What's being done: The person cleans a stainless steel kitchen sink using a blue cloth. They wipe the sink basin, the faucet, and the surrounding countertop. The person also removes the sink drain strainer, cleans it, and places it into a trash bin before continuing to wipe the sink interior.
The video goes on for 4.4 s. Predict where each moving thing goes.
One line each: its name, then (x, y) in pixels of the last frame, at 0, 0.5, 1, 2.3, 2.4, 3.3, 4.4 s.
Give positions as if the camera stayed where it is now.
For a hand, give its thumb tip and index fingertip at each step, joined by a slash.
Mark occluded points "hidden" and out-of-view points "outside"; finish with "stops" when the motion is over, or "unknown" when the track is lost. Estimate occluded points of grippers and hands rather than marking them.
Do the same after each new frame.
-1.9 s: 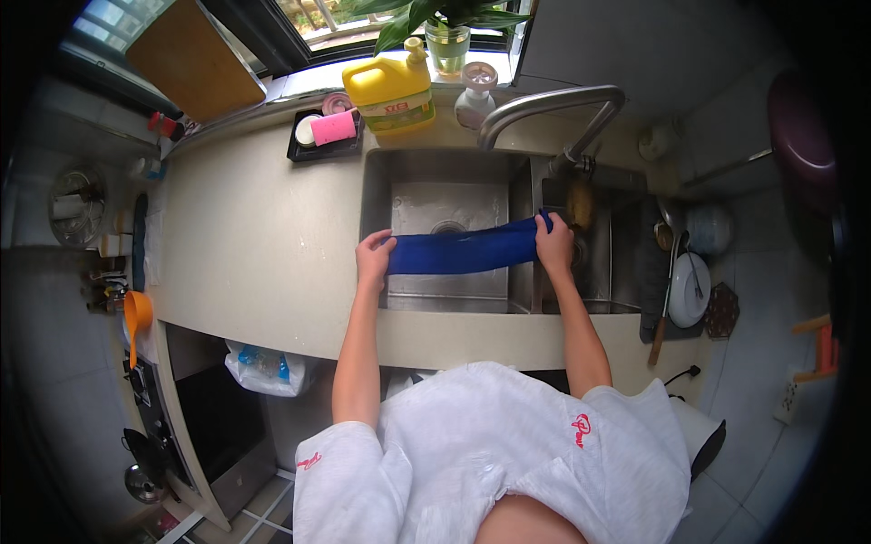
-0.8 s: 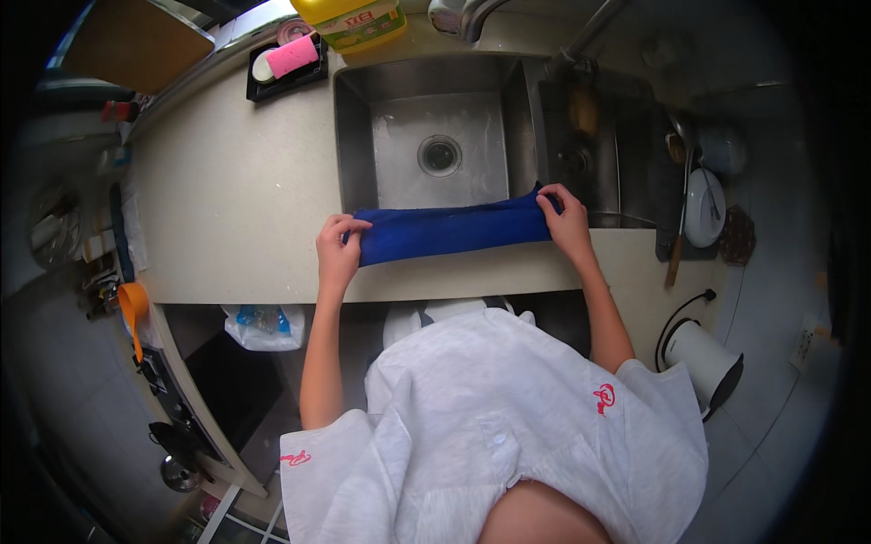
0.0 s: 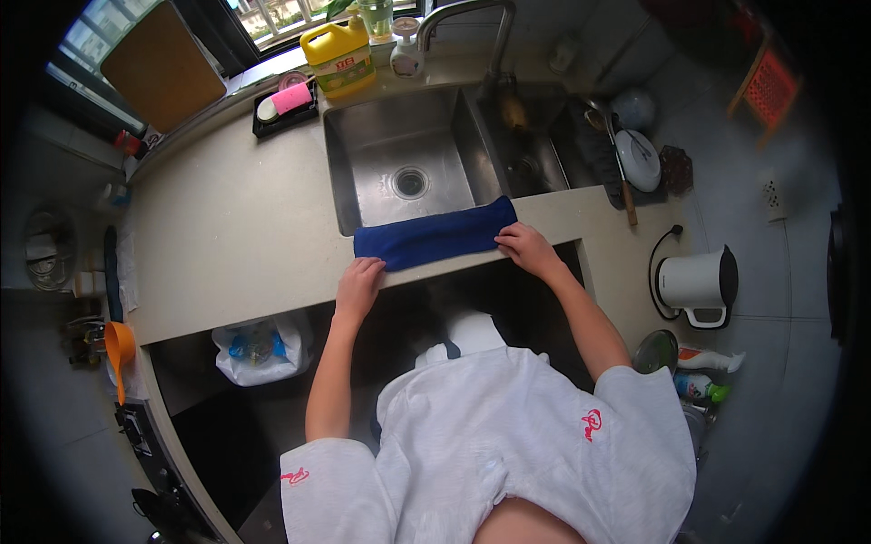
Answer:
blue cloth: (435, 235) (430, 242) (430, 236) (399, 148) (405, 142) (399, 164) (402, 166)
left hand: (381, 271)/(382, 262) (376, 250)/(374, 252) (416, 257)/(409, 218) (386, 159)/(370, 134) (391, 161)/(383, 124) (397, 178)/(396, 161) (392, 182)/(390, 182)
right hand: (503, 248)/(500, 242) (494, 224)/(495, 221) (475, 240)/(467, 220) (408, 160)/(410, 159) (411, 154)/(414, 154) (410, 171)/(399, 160) (412, 164)/(400, 155)

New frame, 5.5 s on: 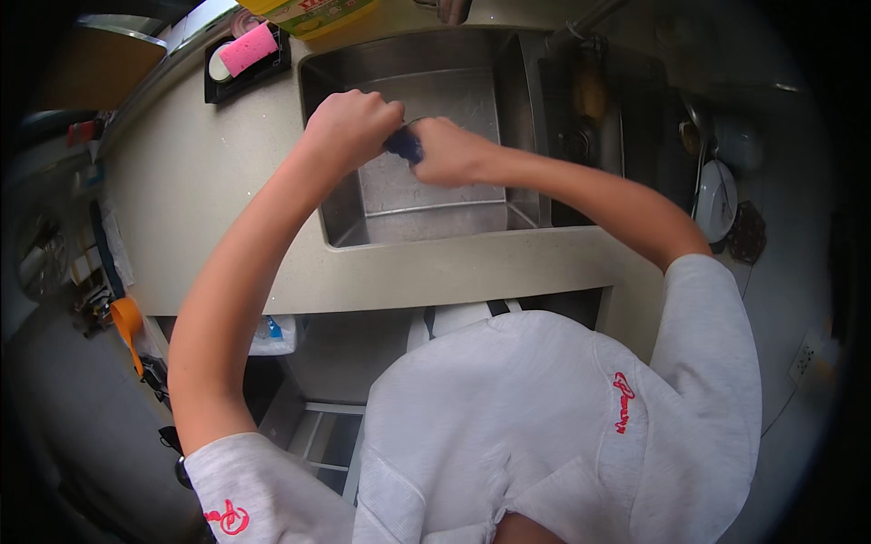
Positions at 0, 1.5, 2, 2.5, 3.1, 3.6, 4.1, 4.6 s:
blue cloth: (404, 143) (383, 184) (408, 294) (373, 133) (384, 136) (405, 144) (399, 231) (397, 270)
left hand: (374, 136)/(380, 120) (373, 121)/(364, 93) (366, 238)/(409, 209) (336, 149)/(331, 135) (399, 180)/(390, 161) (409, 183)/(388, 120) (403, 195)/(401, 175) (410, 249)/(406, 184)
right hand: (421, 171)/(416, 162) (396, 137)/(358, 166) (442, 307)/(343, 310) (423, 146)/(416, 138) (398, 129)/(384, 110) (406, 158)/(407, 137) (413, 208)/(375, 230) (417, 236)/(351, 257)

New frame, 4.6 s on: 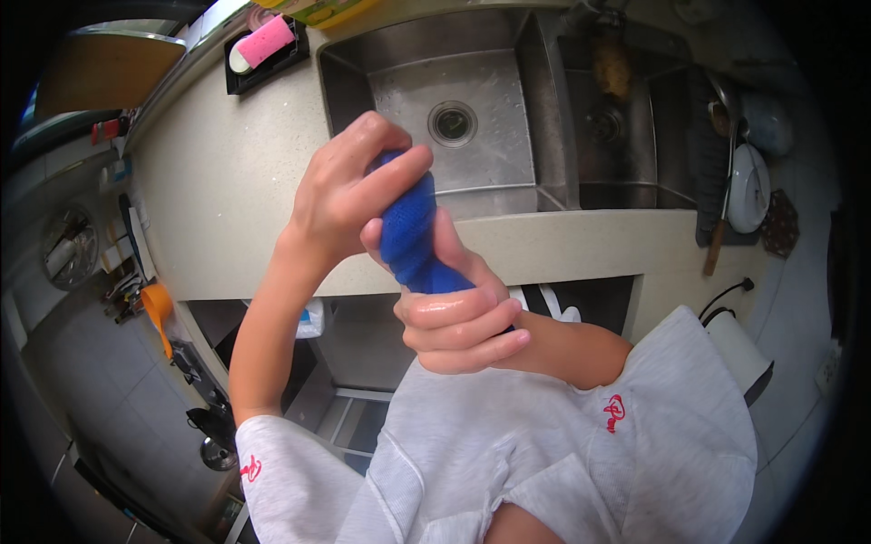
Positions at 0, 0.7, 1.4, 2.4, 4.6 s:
blue cloth: (410, 238) (421, 132) (415, 183) (423, 305) (566, 235)
left hand: (420, 213)/(421, 153) (417, 169)/(409, 157) (388, 194)/(418, 173) (354, 301)/(354, 286) (563, 250)/(553, 211)
right hand: (434, 206)/(359, 222) (428, 104)/(414, 94) (423, 233)/(429, 194) (481, 316)/(500, 306) (572, 235)/(580, 206)

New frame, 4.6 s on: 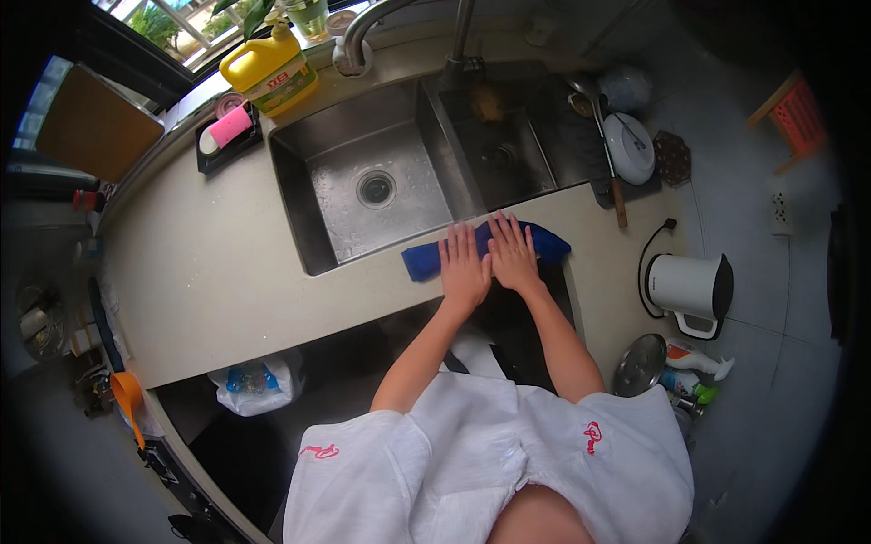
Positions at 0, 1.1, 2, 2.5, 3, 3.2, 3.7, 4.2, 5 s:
blue cloth: (485, 245) (474, 242) (426, 106) (441, 107) (426, 94) (413, 104) (401, 43) (398, 58) (352, 102)
white soap dispenser bottle: (348, 49) (348, 49) (348, 49) (348, 49) (348, 49) (348, 49) (348, 49) (340, 47) (306, 178)
left hand: (486, 258)/(466, 228) (454, 245)/(447, 239) (399, 100)/(389, 111) (428, 107)/(427, 90) (420, 93)/(414, 87) (407, 105)/(401, 103) (383, 71)/(387, 74) (355, 35)/(327, 34) (316, 176)/(304, 164)
right hand: (490, 244)/(489, 219) (510, 227)/(518, 226) (444, 108)/(434, 97) (446, 127)/(441, 107) (434, 116)/(429, 95) (431, 117)/(420, 99) (393, 68)/(398, 52) (407, 77)/(400, 62) (370, 94)/(350, 95)

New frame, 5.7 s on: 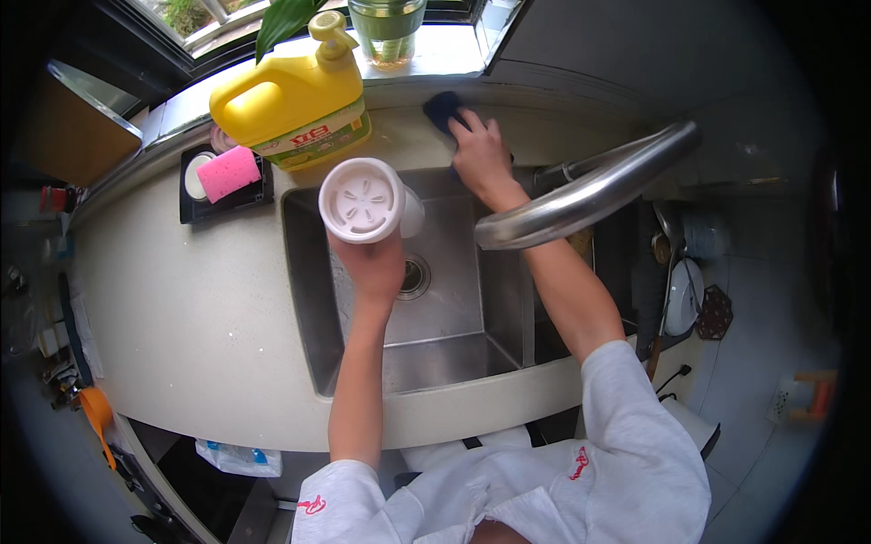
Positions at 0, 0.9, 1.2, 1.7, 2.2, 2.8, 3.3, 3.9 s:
blue cloth: (450, 118) (528, 194) (534, 230) (478, 335) (239, 255) (394, 371) (357, 290) (313, 327)
white soap dispenser bottle: (374, 205) (423, 72) (410, 82) (413, 144) stops
left hand: (391, 208)/(368, 189) (447, 78)/(420, 69) (445, 102)/(418, 91) (365, 382)/(330, 361) (253, 290)/(232, 259) (327, 398)/(295, 370) (330, 400)/(314, 378) (318, 398)/(309, 379)
right hand: (458, 158)/(435, 143) (541, 230)/(527, 198) (536, 253)/(529, 230) (480, 321)/(466, 306) (259, 284)/(237, 273) (386, 347)/(380, 337) (358, 314)/(357, 307) (319, 331)/(328, 334)

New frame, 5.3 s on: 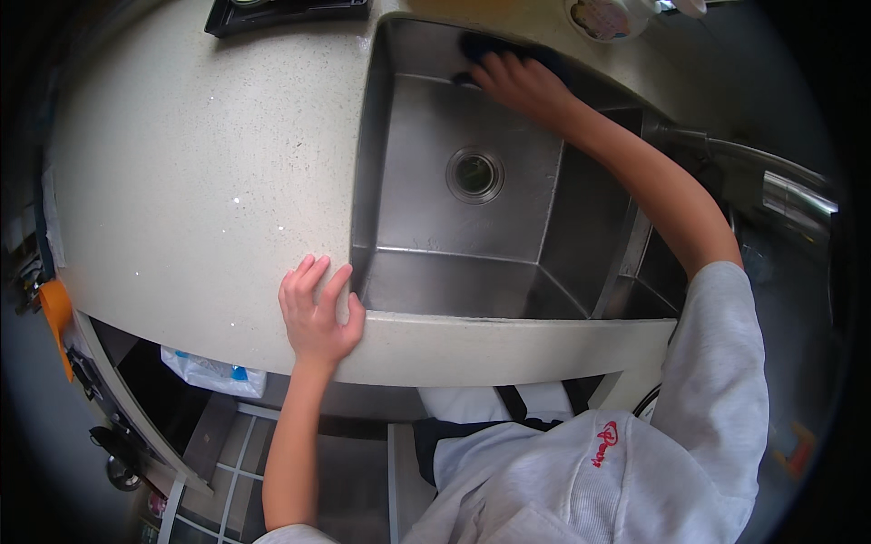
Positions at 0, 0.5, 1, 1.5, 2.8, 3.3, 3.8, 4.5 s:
blue cloth: (506, 57) (479, 63) (574, 116) (593, 273) (542, 174) (420, 216) (564, 274) (397, 269)
right hand: (501, 78)/(486, 66) (469, 90)/(461, 80) (569, 168)/(557, 146) (612, 247)/(606, 235) (528, 181)/(518, 175) (423, 211)/(416, 205) (510, 272)/(512, 268) (409, 273)/(415, 266)

